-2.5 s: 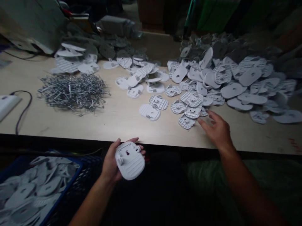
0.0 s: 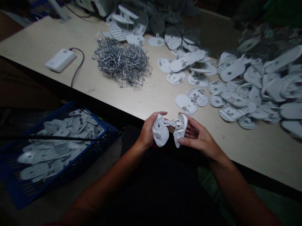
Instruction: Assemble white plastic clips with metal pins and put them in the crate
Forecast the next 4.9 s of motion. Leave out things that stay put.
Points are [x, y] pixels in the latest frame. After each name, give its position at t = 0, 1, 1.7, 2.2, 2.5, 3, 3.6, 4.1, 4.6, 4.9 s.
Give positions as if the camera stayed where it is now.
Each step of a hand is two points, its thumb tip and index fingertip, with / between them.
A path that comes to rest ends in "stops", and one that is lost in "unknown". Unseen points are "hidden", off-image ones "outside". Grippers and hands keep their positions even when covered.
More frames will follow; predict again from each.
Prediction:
white ribbed plastic clip base: [160, 131] [159, 128] [157, 120] [159, 110] [163, 110] stops
white plastic clip top plate: [181, 130] [170, 126] [167, 120] [161, 101] [164, 103] stops
bent metal pin: hidden hidden hidden hidden hidden hidden [155, 72] [146, 75] [142, 79] [144, 73]
left hand: [157, 112]/[166, 113] [152, 113]/[163, 108] [162, 117]/[160, 109] [155, 108]/[151, 103] [159, 116]/[155, 109] [141, 145]/[141, 139] [139, 146]/[141, 140] [136, 142]/[139, 137] [137, 139]/[141, 134] [136, 139]/[141, 134]
right hand: [178, 142]/[178, 115] [162, 145]/[174, 111] [173, 129]/[172, 106] [183, 106]/[185, 97] [159, 84]/[159, 78] [147, 69]/[150, 71] [154, 67]/[156, 71] [144, 69]/[147, 75] [141, 76]/[143, 80] [146, 79]/[142, 80]

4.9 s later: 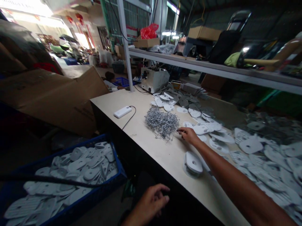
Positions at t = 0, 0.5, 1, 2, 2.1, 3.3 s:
bent metal pin: [177, 131] [177, 131] [175, 154] [187, 179] [188, 182] [193, 180]
left hand: [169, 197]/[170, 191] [167, 176]/[167, 174] [176, 155]/[177, 156] [189, 181]/[187, 182] [190, 184]/[188, 185] [193, 180]/[191, 183]
right hand: [178, 136]/[175, 135] [183, 132]/[178, 131] [190, 160]/[178, 157] [196, 182]/[190, 179] [197, 184]/[191, 181] [198, 180]/[197, 180]

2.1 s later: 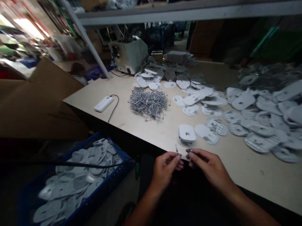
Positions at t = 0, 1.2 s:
bent metal pin: [181, 155] [187, 151]
left hand: [182, 156]/[182, 157] [187, 151]/[187, 154]
right hand: [188, 155]/[185, 153] [192, 150]/[191, 150]

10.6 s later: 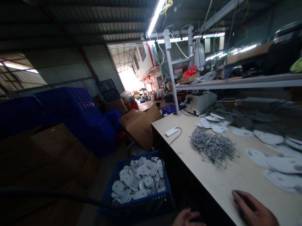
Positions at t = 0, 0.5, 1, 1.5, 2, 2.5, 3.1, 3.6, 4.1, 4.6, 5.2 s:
left hand: [188, 209]/[198, 216] [198, 225]/outside outside outside unknown

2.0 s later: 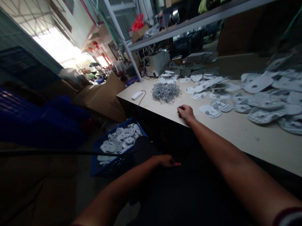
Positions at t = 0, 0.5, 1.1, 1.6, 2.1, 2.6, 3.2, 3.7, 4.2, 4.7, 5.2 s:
right hand: [177, 107]/[177, 109] [177, 107]/[179, 108] [172, 110]/[175, 110] [172, 111]/[174, 112] [173, 109]/[173, 111] [175, 105]/[175, 101] [192, 93]/[196, 86] [199, 91]/[204, 85] [206, 89]/[210, 84] [209, 97]/[211, 93] [207, 93]/[210, 93]

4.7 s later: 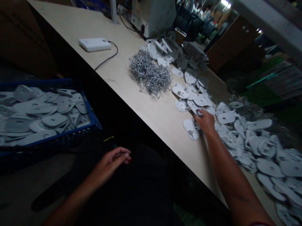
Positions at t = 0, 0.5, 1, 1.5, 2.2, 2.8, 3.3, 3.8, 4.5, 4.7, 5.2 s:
white ribbed plastic clip base: [195, 108] [197, 111] [148, 139] [129, 157] [123, 163] [128, 164] [133, 156] [134, 151] [133, 148] [132, 149] [130, 147]
white plastic clip top plate: [234, 149] [234, 149] [234, 149] [234, 149] [234, 149] [227, 135] [195, 139] [192, 136] [153, 149] [149, 147] [144, 148]
left hand: [129, 153]/[131, 154] [142, 152]/[144, 149] [147, 125]/[157, 125] [134, 142]/[144, 141] [132, 148]/[136, 147] [134, 146]/[141, 148] [130, 136]/[145, 141] [130, 130]/[146, 136] [127, 130]/[141, 132] [130, 134]/[139, 132] [122, 129]/[136, 130]
right hand: [195, 115]/[197, 111] [204, 116]/[203, 116] [170, 144]/[167, 143] [187, 131]/[198, 125] [221, 141]/[230, 136] [236, 141]/[237, 133] [198, 132]/[191, 124] [186, 140]/[196, 125] [151, 162]/[150, 136] [144, 165]/[148, 135] [135, 169]/[147, 132]

